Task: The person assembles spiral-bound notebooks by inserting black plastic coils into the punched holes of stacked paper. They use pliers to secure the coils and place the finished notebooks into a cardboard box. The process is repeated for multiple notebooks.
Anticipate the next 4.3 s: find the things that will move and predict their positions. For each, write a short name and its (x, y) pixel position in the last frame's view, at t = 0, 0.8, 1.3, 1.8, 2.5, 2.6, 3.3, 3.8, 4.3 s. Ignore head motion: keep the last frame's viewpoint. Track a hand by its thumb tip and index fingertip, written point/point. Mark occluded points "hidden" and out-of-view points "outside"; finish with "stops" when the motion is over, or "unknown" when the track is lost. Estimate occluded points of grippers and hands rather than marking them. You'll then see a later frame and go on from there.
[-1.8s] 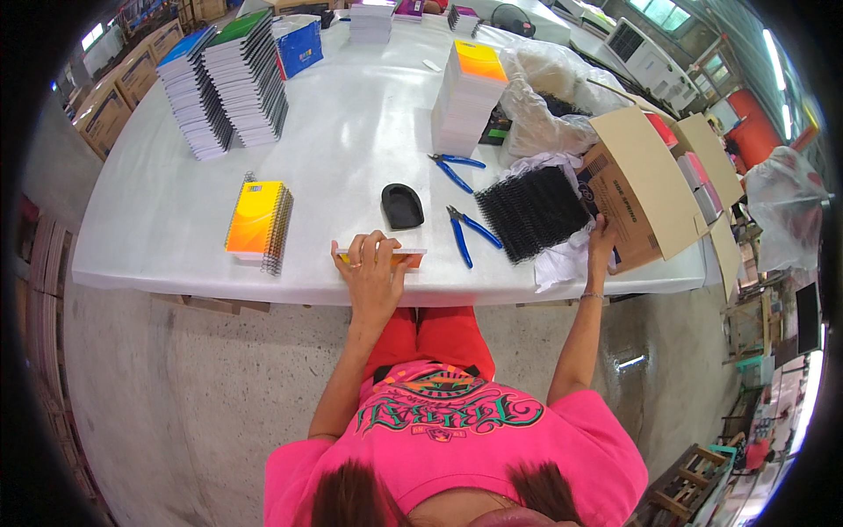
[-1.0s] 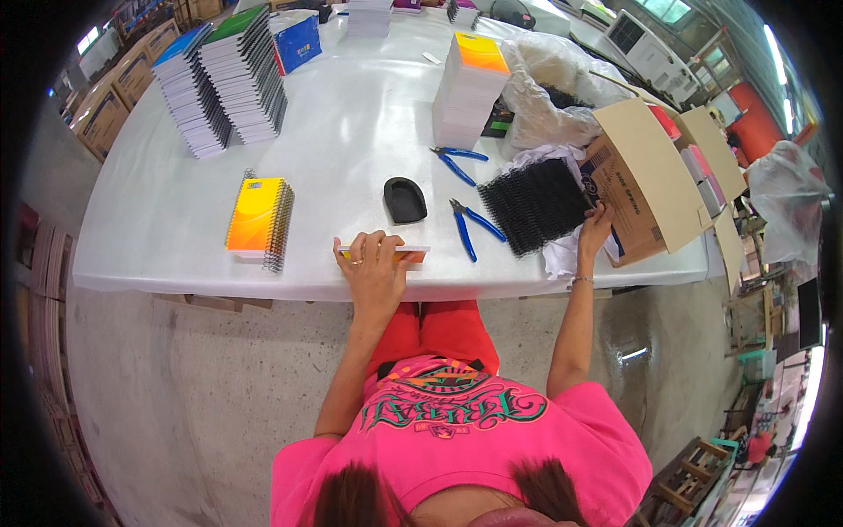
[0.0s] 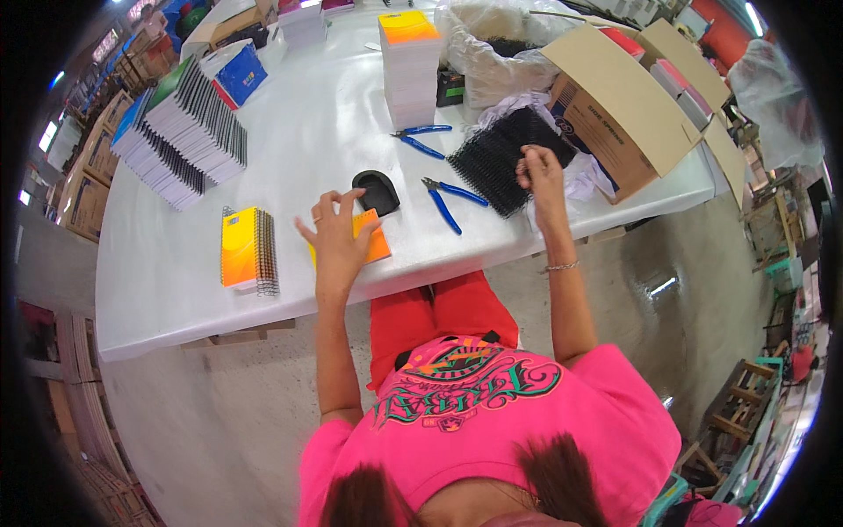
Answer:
yellow-orange punched notebook: (353, 240) (350, 247) (350, 247) (350, 247) (352, 250) (352, 254) (353, 257) (375, 265) (354, 255)
black spiral coil: (511, 155) (425, 175) (547, 158) (563, 165) (706, 297) (719, 359) (516, 241) (395, 227) (415, 229)
left hand: (377, 220)/(359, 196) (458, 200)/(456, 189) (521, 164)/(489, 131) (384, 180)/(375, 148) (326, 247)/(323, 226) (327, 247)/(322, 226) (343, 248)/(339, 231) (370, 261)/(345, 246) (389, 245)/(360, 241)
right hand: (528, 149)/(519, 150) (475, 192)/(464, 182) (543, 190)/(537, 174) (556, 188)/(541, 174) (677, 343)/(637, 358) (695, 406)/(655, 431) (513, 301)/(444, 283) (404, 241)/(398, 219) (416, 239)/(412, 227)

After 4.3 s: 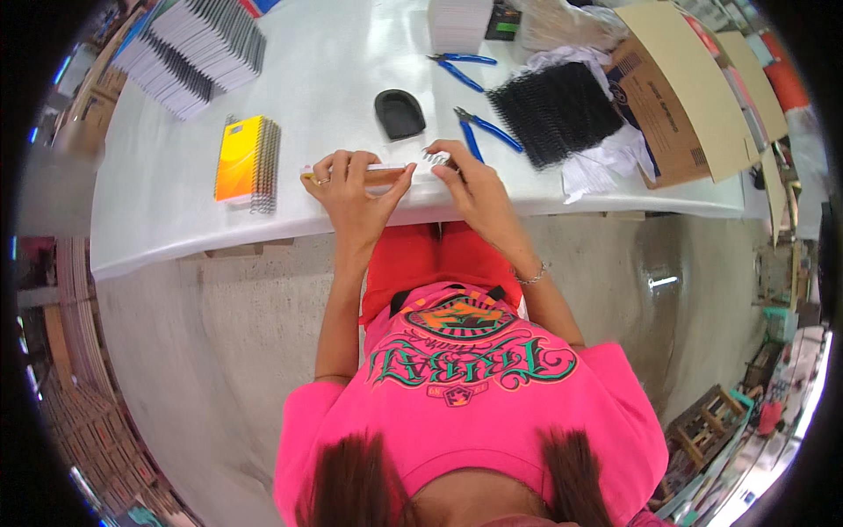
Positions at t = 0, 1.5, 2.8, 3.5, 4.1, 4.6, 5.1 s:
yellow-orange punched notebook: (366, 177) (362, 165) (365, 162) (367, 160) (368, 162) (352, 162) (356, 163)
black spiral coil: (440, 159) (459, 140) (450, 135) (450, 134) (442, 134) stops
left hand: (407, 172)/(376, 163) (382, 157)/(363, 139) (382, 159)/(367, 148) (383, 157)/(367, 146) (384, 158)/(369, 145) (373, 156)/(347, 137) (372, 160)/(348, 150)
right hand: (439, 171)/(436, 157) (417, 144)/(421, 139) (414, 145)/(406, 132) (406, 142)/(405, 133) (403, 142)/(401, 135) stops

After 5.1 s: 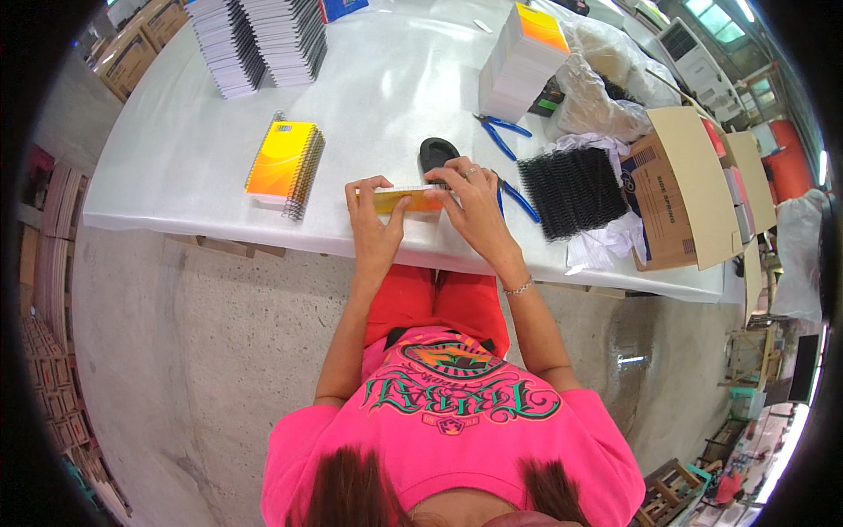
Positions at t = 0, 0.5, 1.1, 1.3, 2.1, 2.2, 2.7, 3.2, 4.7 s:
black spiral coil: (472, 191) (469, 190) (457, 199) (465, 214) (456, 216) (457, 217) (457, 208) (449, 184) (447, 183)
black rounded rubber pad: (439, 157) (439, 157) (439, 157) (443, 160) (442, 185) (437, 189) (417, 184) (475, 152) (475, 152)
left hand: (404, 200)/(386, 185) (407, 200)/(389, 185) (404, 202)/(388, 183) (404, 202)/(385, 172) (408, 203)/(374, 152) (408, 202)/(374, 151) (407, 201)/(380, 157) (414, 192)/(385, 171) (412, 192)/(383, 175)
right hand: (435, 192)/(437, 185) (432, 193)/(432, 185) (441, 184)/(436, 178) (455, 191)/(447, 158) (447, 200)/(444, 192) (446, 192)/(443, 186) (443, 187)/(442, 188) (440, 185)/(436, 180) (427, 189)/(422, 172)

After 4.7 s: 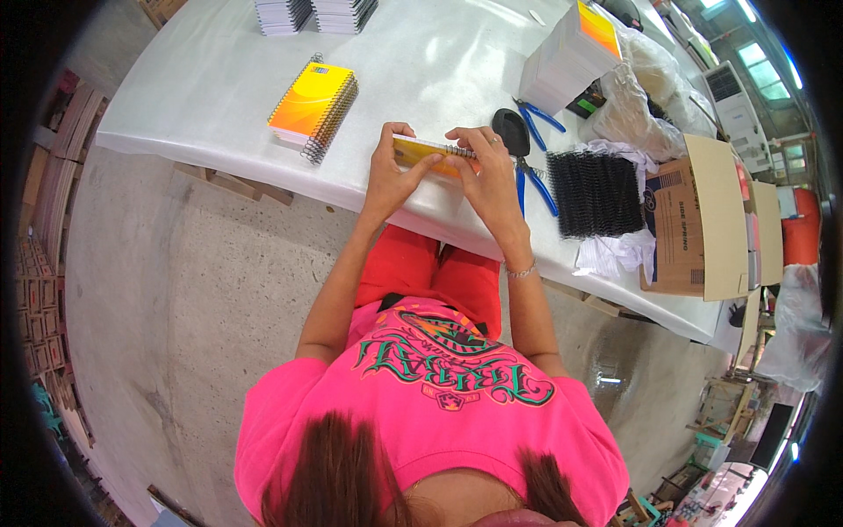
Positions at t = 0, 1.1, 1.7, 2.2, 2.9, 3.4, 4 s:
black spiral coil: (474, 155) (478, 159) (481, 162) (493, 176) (484, 181) (475, 166) (468, 163)
black rounded rubber pad: (511, 132) (511, 132) (511, 132) (507, 129) (467, 150) (474, 127) (447, 135)
right hand: (453, 157)/(451, 139) (448, 156)/(449, 143) (449, 159)/(448, 149) (510, 157)/(502, 120) (476, 153)/(474, 145) (465, 139)/(473, 134) (458, 143)/(459, 146)

